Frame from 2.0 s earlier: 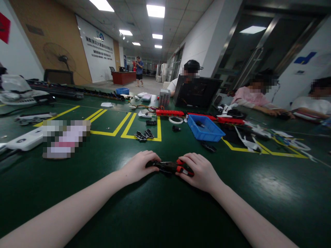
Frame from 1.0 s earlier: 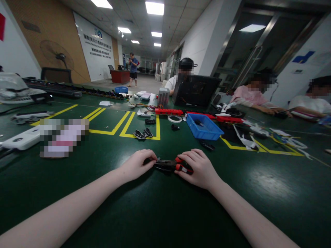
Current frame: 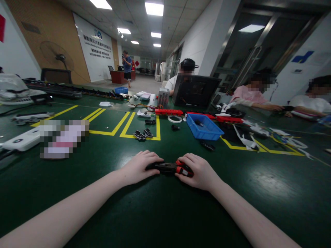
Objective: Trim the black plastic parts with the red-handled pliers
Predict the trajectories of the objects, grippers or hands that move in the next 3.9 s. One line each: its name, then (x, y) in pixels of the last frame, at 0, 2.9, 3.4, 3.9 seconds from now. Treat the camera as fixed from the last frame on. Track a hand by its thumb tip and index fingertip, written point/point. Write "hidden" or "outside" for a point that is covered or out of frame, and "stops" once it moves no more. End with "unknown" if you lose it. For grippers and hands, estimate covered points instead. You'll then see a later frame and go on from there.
red-handled pliers: (177, 167) (177, 167) (177, 167) (181, 161)
right hand: (178, 173)/(178, 162) (179, 172)/(178, 157) (179, 173)/(178, 158) (181, 167)/(182, 153)

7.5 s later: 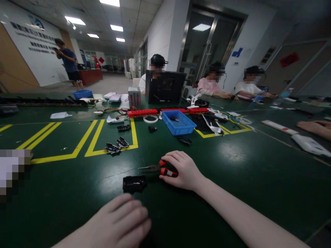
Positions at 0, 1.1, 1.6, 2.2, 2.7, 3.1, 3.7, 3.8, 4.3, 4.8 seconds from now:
red-handled pliers: (160, 169) (160, 170) (159, 173) (160, 175) (159, 172) (160, 174) (158, 174) (159, 174) (159, 172) (159, 176)
left hand: (138, 233)/(151, 226) (129, 188)/(138, 186) (129, 188)/(138, 183) (130, 187)/(138, 181) (130, 186)/(138, 176) (129, 187)/(137, 176) (129, 184)/(138, 179) (129, 183)/(138, 179) (123, 181)/(137, 179) (132, 190)/(138, 185)
right hand: (161, 176)/(161, 160) (162, 176)/(161, 161) (162, 179)/(159, 160) (161, 182)/(160, 166) (162, 180)/(160, 162) (162, 182)/(160, 166) (161, 182)/(159, 166) (160, 181)/(159, 165) (162, 179)/(160, 162) (161, 183)/(159, 165)

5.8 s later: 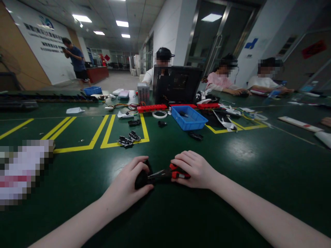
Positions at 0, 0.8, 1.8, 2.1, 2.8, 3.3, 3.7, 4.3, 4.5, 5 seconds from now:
red-handled pliers: (171, 173) (171, 176) (172, 177) (172, 176) (173, 173) (174, 172) (173, 172) (174, 168) (174, 162) (175, 159)
black plastic housing: (144, 177) (145, 182) (145, 186) (145, 184) (146, 183) (146, 183) (145, 182) (144, 180) (146, 179) (144, 177)
left hand: (149, 184)/(150, 174) (148, 187)/(156, 172) (152, 192)/(156, 179) (152, 190)/(157, 172) (153, 189)/(151, 175) (153, 187)/(154, 175) (151, 186)/(154, 171) (152, 184)/(154, 170) (151, 182)/(154, 166) (148, 178)/(153, 170)
right hand: (173, 178)/(171, 162) (173, 182)/(172, 166) (174, 184)/(173, 168) (175, 182)/(173, 168) (176, 179)/(175, 165) (176, 179)/(175, 165) (175, 179)/(174, 166) (176, 177)/(175, 163) (175, 170)/(175, 156) (176, 165)/(176, 152)

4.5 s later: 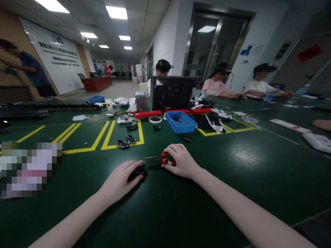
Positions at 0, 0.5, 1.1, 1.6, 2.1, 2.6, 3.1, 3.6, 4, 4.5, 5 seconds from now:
red-handled pliers: (162, 159) (163, 157) (157, 158) (155, 156) (153, 153) (149, 152) (149, 158) (150, 158) (150, 159) stops
black plastic housing: (137, 172) (136, 171) (121, 170) (121, 168) (122, 166) (124, 166) (125, 167) stops
left hand: (141, 175)/(145, 162) (139, 172)/(144, 165) (125, 172)/(130, 166) (125, 169)/(129, 163) (126, 168)/(130, 162) (128, 167)/(132, 162) (128, 168)/(132, 163) (129, 168)/(132, 162) (129, 168)/(132, 162) (129, 170)/(133, 166) (130, 169)/(133, 164)
right hand: (163, 166)/(164, 154) (164, 162)/(165, 151) (163, 159)/(156, 154) (159, 161)/(158, 146) (155, 158)/(158, 149) (153, 157)/(154, 145) (153, 161)/(153, 150) (152, 164)/(153, 151) (152, 165)/(153, 152) (151, 168)/(154, 155) (150, 167)/(154, 157)

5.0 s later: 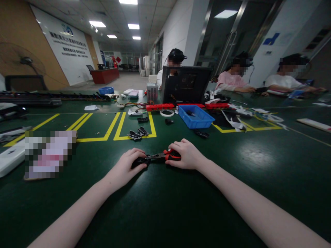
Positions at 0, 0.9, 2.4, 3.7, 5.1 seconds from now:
right hand: (166, 162)/(169, 152) (171, 160)/(168, 150) (171, 154)/(168, 145) (167, 161)/(171, 154) (167, 160)/(171, 153)

